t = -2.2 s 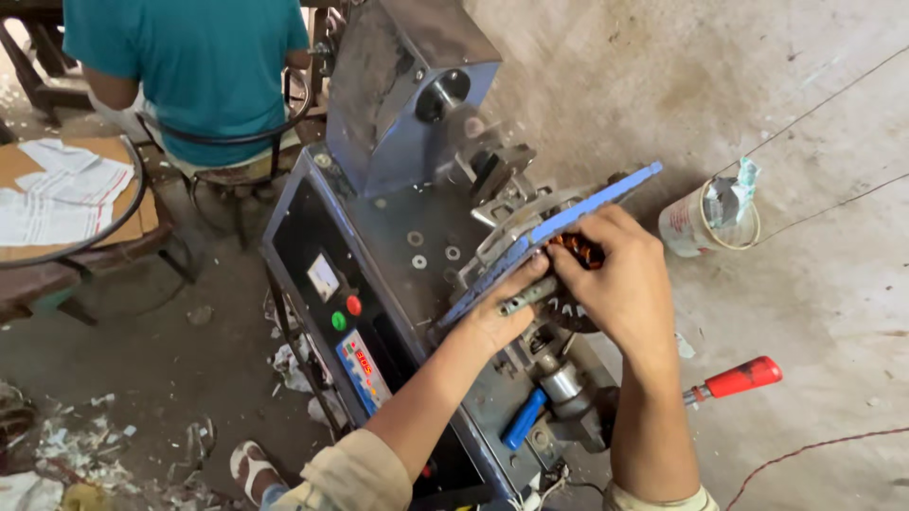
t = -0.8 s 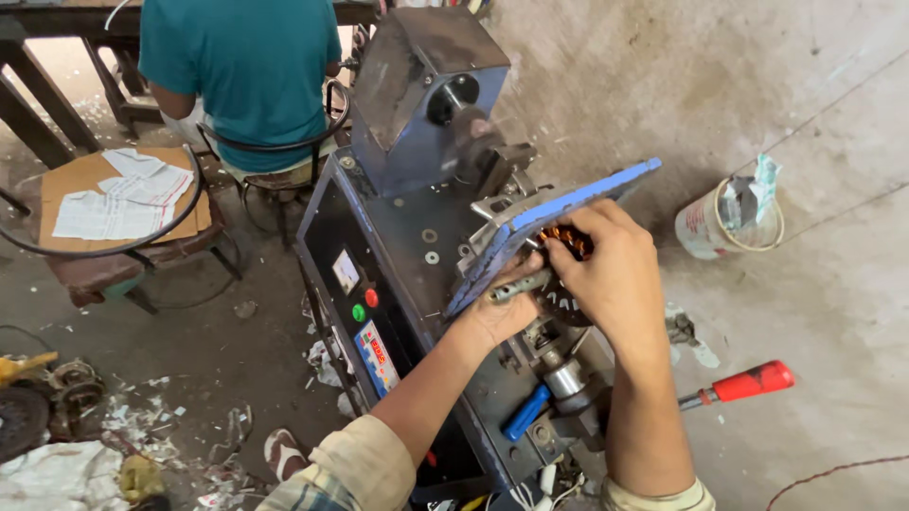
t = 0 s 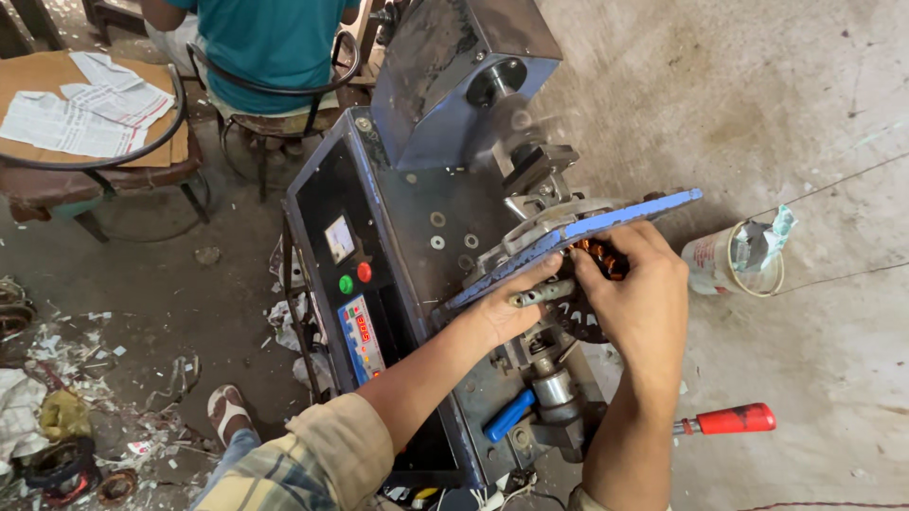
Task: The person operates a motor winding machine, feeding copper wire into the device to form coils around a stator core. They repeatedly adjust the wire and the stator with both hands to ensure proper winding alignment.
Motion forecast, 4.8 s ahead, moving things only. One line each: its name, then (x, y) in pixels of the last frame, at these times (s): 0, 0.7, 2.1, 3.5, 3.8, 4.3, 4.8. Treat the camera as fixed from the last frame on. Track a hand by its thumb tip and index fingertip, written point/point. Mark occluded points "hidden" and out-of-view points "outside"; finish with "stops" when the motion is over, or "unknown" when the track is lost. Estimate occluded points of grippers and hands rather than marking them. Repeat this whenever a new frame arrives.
stator with copper coils and metal shaft: (585, 284) (584, 287) (572, 294) (559, 289) (562, 284) (565, 291) (563, 319)
perforated metal winding arm: (523, 133) (523, 133) (523, 133) (487, 137) stops
left hand: (553, 259)/(566, 244) (559, 264)/(571, 254) (394, 243)/(406, 240) (467, 161)/(438, 106) (494, 344)/(513, 305) (553, 331)/(538, 266) (558, 345)/(556, 292)
right hand: (580, 251)/(591, 229) (579, 254)/(591, 230) (571, 265)/(579, 244) (563, 261)/(568, 237) (564, 257)/(572, 230) (566, 264)/(580, 238) (571, 317)/(604, 300)

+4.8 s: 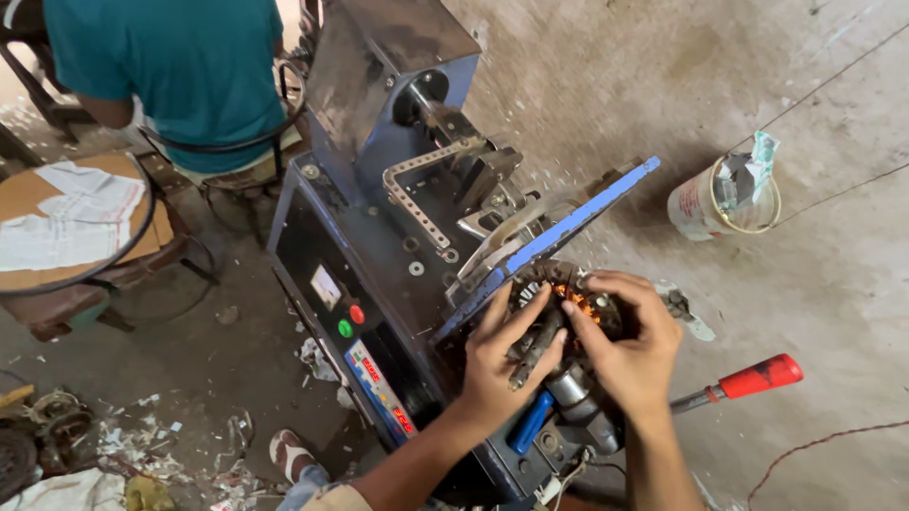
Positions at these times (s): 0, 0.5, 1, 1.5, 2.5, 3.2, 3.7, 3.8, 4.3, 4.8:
stator with copper coils and metal shaft: (560, 308) (555, 319) (575, 307) (586, 287) (575, 280) (578, 281) (571, 290) (570, 288) stops
left hand: (563, 336)/(545, 284) (557, 346)/(516, 289) (530, 307)/(536, 266) (537, 251)/(557, 237) (517, 269)/(560, 227) (371, 352)/(366, 339) (355, 337)/(347, 317) (345, 331)/(341, 316) (510, 329)/(525, 291) (540, 340)/(545, 276)
right hand: (569, 302)/(596, 278) (565, 311)/(584, 280) (587, 292)/(595, 269) (585, 263)/(589, 239) (559, 245)/(572, 223) (569, 256)/(584, 240) (564, 253)/(575, 234) (559, 253)/(568, 229) (559, 247)/(570, 224) (562, 242)/(568, 223)

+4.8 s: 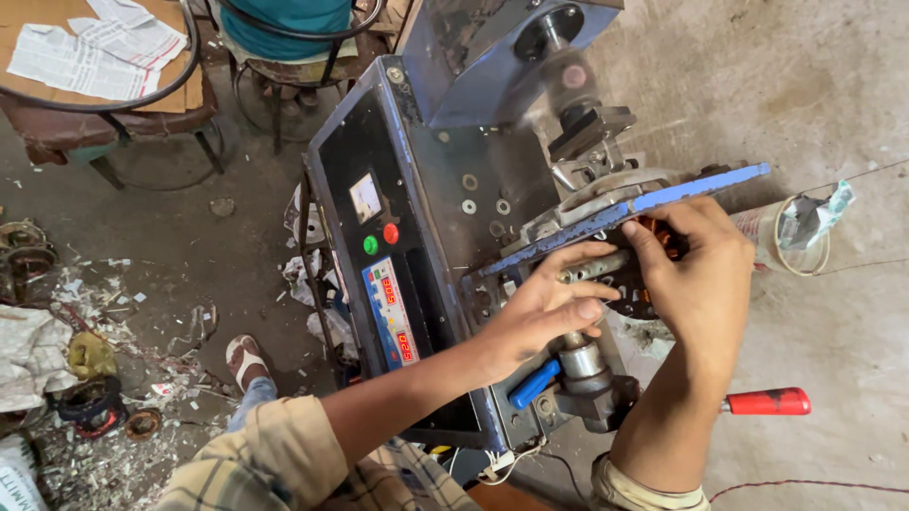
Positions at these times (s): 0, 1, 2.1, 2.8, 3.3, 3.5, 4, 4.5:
left hand: (592, 305)/(602, 253) (624, 327)/(606, 236) (626, 288)/(600, 253) (615, 275)/(603, 243) (619, 274)/(605, 257) (617, 280)/(598, 255) (608, 290)/(598, 271) (605, 285)/(608, 288)
right hand: (632, 225)/(646, 209) (663, 201)/(660, 206) (661, 197)/(660, 202) (661, 199)/(660, 200) (658, 199)/(658, 199) (660, 200)/(658, 199) (655, 199)/(656, 203) (645, 208)/(651, 201)

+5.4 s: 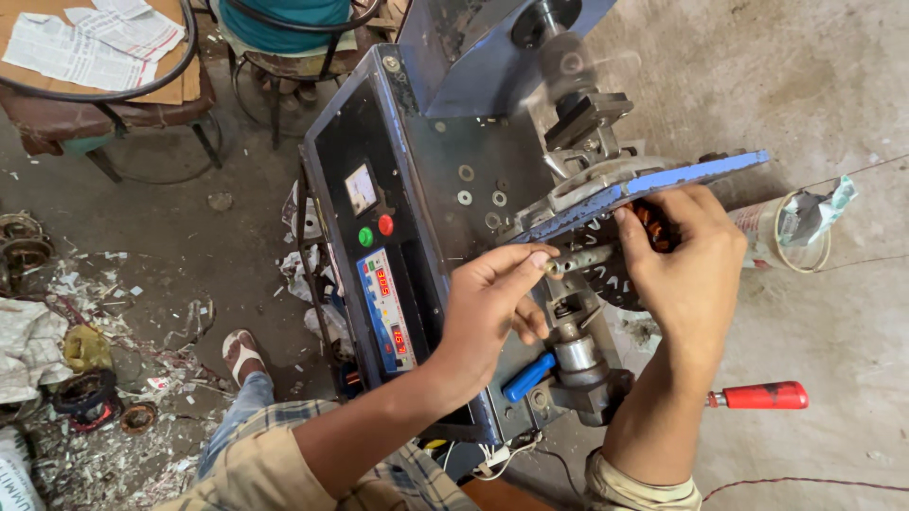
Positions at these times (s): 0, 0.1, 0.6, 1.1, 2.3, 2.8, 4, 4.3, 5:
left hand: (540, 261)/(556, 258) (541, 258)/(553, 251) (579, 306)/(611, 289) (551, 280)/(551, 281) (588, 277)/(590, 245) (616, 264)/(618, 248) (540, 265)/(564, 262) stops

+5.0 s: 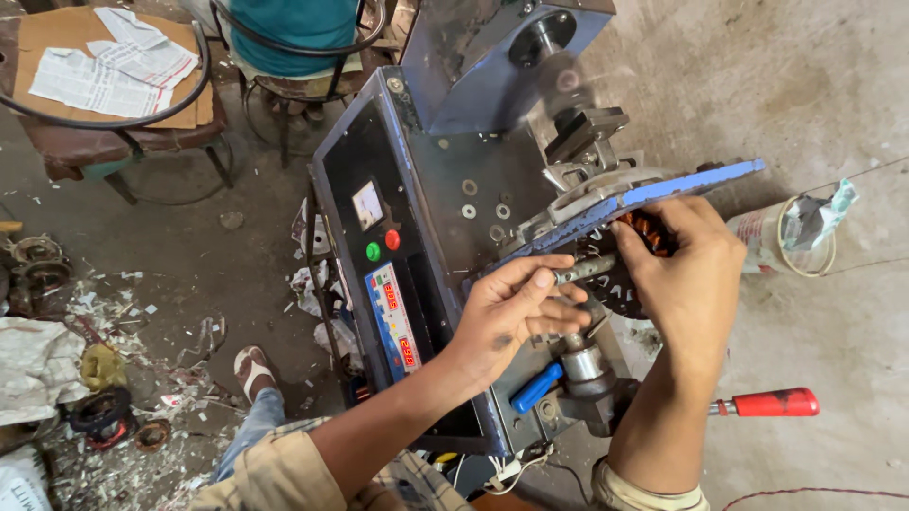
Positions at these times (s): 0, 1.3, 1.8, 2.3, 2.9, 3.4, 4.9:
stator with copper coils and metal shaft: (618, 264) (622, 266) (618, 267) (607, 263) (608, 266) (605, 274) (637, 310)
perforated metal winding arm: (567, 84) (567, 84) (567, 84) (594, 115) (650, 89) stops
left hand: (541, 276)/(569, 266) (600, 239)/(612, 226) (572, 345)/(593, 351) (626, 54)/(604, 104) (546, 329)/(544, 272) (599, 302)/(582, 247) (624, 291)/(647, 262)
right hand: (623, 225)/(642, 202) (623, 232)/(638, 204) (616, 236)/(631, 208) (608, 239)/(619, 207) (608, 243)/(623, 210) (613, 249)/(630, 220) (651, 305)/(666, 288)

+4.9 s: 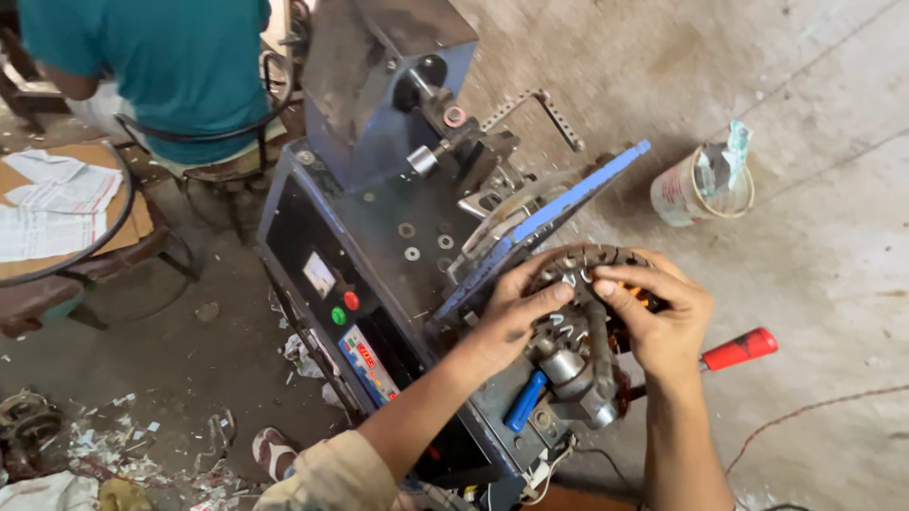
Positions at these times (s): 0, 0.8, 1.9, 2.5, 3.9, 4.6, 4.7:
stator with copper coils and metal shaft: (588, 298) (564, 266) (561, 267) (566, 268) (556, 259) stops
left hand: (567, 288)/(583, 250) (512, 252)/(533, 224) (478, 362)/(494, 353) (365, 376)/(344, 333) (526, 220)/(540, 207) (534, 245)/(546, 227) (527, 242)/(543, 229)
right hand: (601, 288)/(608, 269) (558, 238)/(556, 215) (545, 232)/(560, 214) (555, 236)/(562, 215) (546, 224)/(553, 202) stops

